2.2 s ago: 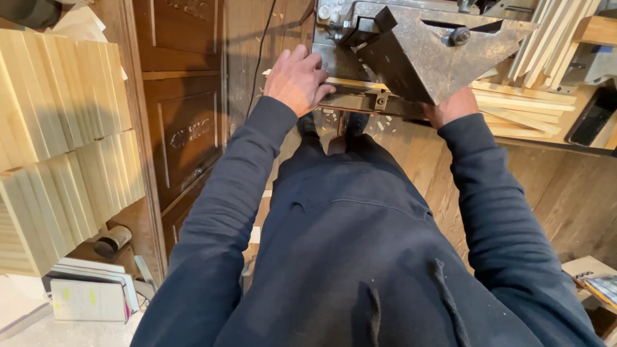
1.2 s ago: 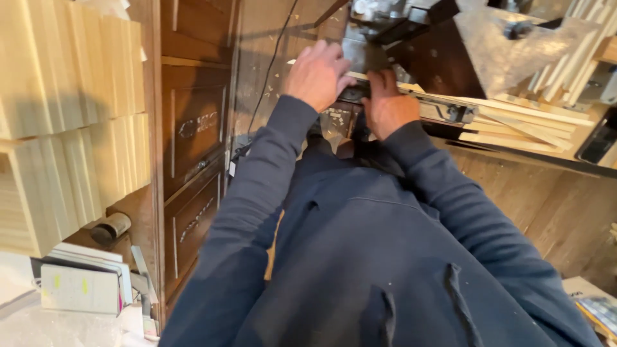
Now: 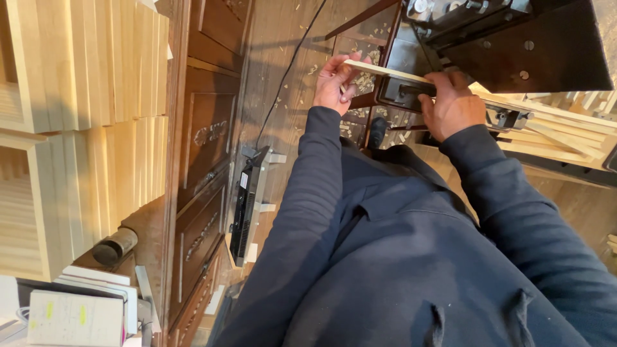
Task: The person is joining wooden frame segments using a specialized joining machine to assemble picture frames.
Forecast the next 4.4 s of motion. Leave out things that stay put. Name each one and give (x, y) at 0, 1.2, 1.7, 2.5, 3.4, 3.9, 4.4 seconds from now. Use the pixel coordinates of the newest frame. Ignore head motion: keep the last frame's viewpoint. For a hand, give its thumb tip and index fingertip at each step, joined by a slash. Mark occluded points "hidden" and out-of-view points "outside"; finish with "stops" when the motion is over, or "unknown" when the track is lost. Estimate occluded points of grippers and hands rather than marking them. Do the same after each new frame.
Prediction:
long mitred wooden strip: (413, 78) (425, 73) (422, 75) (404, 78) (418, 76) (419, 75) (412, 78)
short wooden spacer piece: (343, 90) (334, 159) (316, 88) (334, 84) (397, 76) (414, 71) (406, 73)
left hand: (346, 68)/(344, 59) (339, 160)/(341, 146) (324, 78)/(314, 58) (334, 67)/(332, 58) (392, 78)/(392, 77) (402, 61)/(413, 56) (402, 64)/(402, 65)
right hand: (422, 98)/(429, 78) (421, 95)/(430, 68) (423, 99)/(432, 75) (410, 106)/(421, 78) (419, 102)/(427, 78) (424, 100)/(428, 77) (425, 101)/(428, 74)

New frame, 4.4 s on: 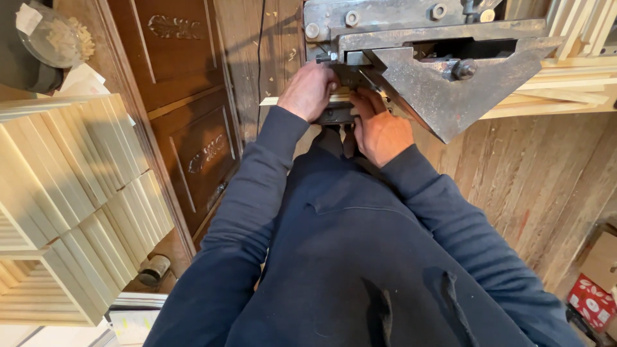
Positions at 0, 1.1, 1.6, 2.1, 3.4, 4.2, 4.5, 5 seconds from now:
long mitred wooden strip: (342, 98) (358, 99) (360, 99) (359, 99) (365, 98) stops
short wooden spacer piece: (339, 91) (349, 93) (349, 95) (351, 95) (357, 94) (367, 95) (370, 94) hidden
left hand: (332, 83)/(334, 83) (334, 98)/(342, 89) (333, 98)/(340, 90) (336, 98)/(340, 90) (339, 96)/(344, 89) (350, 97)/(354, 91) (358, 96)/(363, 91) (360, 93)/(365, 90)
right hand: (357, 123)/(354, 95) (386, 158)/(384, 145) (398, 146)/(396, 138) (387, 120)/(396, 112) (486, 87)/(480, 84) (486, 88)/(478, 79) (489, 86)/(480, 78) (494, 82)/(480, 84)

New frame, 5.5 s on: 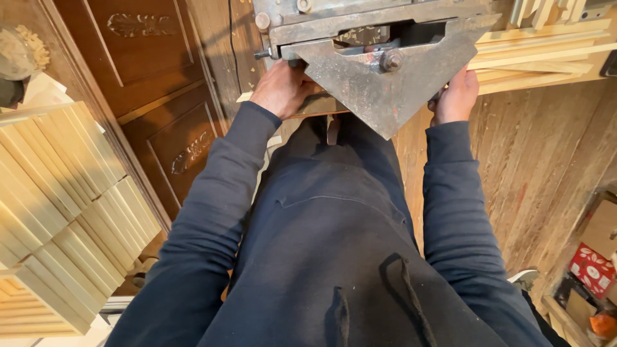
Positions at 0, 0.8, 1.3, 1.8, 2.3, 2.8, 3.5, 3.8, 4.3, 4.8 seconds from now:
long mitred wooden strip: (320, 91) (326, 91) (327, 89) (328, 88) (327, 88) (327, 87) (326, 86) (326, 87) (314, 87) (307, 89)
left hand: (315, 84)/(314, 77) (316, 86)/(320, 83) (314, 84)/(320, 79) (314, 85)/(321, 78) (313, 82)/(319, 77) (315, 84)/(320, 78) (313, 84)/(317, 78) (314, 84)/(318, 79) (310, 82)/(309, 71) (315, 82)/(310, 63)
right hand: (468, 57)/(450, 65) (433, 102)/(436, 93) (409, 74)/(412, 54) (404, 72)/(407, 55) (399, 86)/(400, 68) (400, 82)/(400, 68) (399, 84)/(399, 68) (399, 83)/(400, 68) (400, 81)/(400, 66) (401, 84)/(400, 73)

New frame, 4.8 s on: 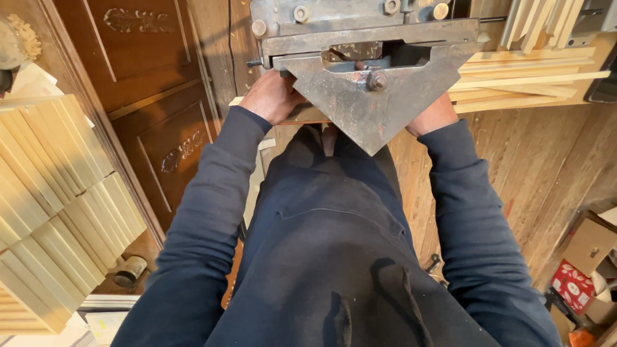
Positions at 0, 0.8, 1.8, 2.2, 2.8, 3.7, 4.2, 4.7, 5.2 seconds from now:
long mitred wooden strip: (303, 101) (299, 102) (319, 97) (322, 97) (323, 98) (308, 101) (307, 103) (317, 97) (316, 98)
left hand: (311, 96)/(307, 77) (305, 97)/(301, 87) (303, 96)/(304, 88) (303, 97)/(303, 86) (307, 98)/(307, 87) (304, 97)/(297, 87) (305, 98)/(293, 86) (308, 95)/(309, 89) (308, 98)/(310, 91)
right hand: (394, 102)/(394, 91) (391, 101)/(391, 90) (383, 98)/(390, 77) (383, 95)/(390, 73) (381, 96)/(387, 73) (386, 97)/(389, 83) (384, 102)/(388, 83) stops

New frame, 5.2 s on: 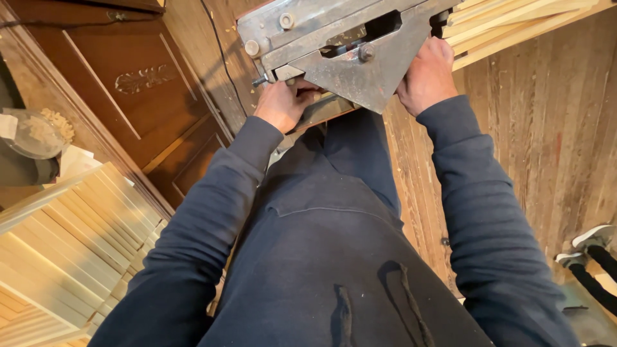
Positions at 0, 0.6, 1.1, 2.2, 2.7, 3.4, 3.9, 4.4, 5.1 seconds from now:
short wooden spacer piece: hidden hidden (323, 90) (325, 93) (318, 92) (311, 96) (320, 97) hidden hidden
wooden strip offcut: hidden hidden hidden hidden hidden hidden hidden (518, 8) outside
left hand: (316, 96)/(315, 90) (316, 97)/(314, 91) (315, 95)/(312, 88) (311, 99)/(309, 92) (306, 98)/(305, 92) (297, 101)/(299, 95) (305, 105)/(305, 96) (308, 106)/(308, 99) (310, 104)/(309, 96)
right hand: (393, 74)/(392, 62) (393, 73)/(391, 60) (393, 75)/(388, 61) (390, 74)/(392, 49) (386, 77)/(386, 57) (387, 80)/(379, 64) (389, 81)/(385, 61) (432, 63)/(428, 54) (447, 40)/(445, 30)

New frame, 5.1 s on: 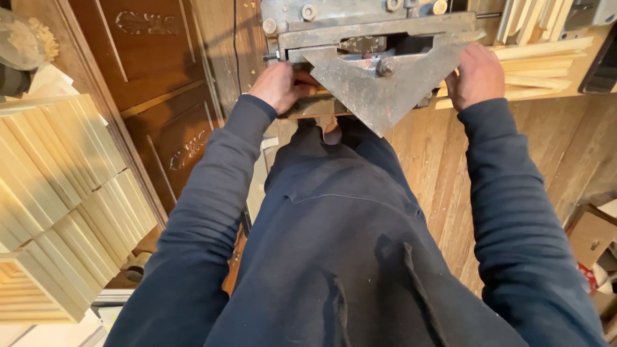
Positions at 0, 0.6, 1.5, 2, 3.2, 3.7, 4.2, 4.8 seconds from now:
right hand: (446, 68)/(447, 58) (427, 103)/(430, 103) (354, 98)/(345, 100) (356, 98)/(349, 104) (353, 95)/(348, 101) (355, 97)/(348, 100) (354, 138)/(347, 127) (320, 129)/(317, 120)

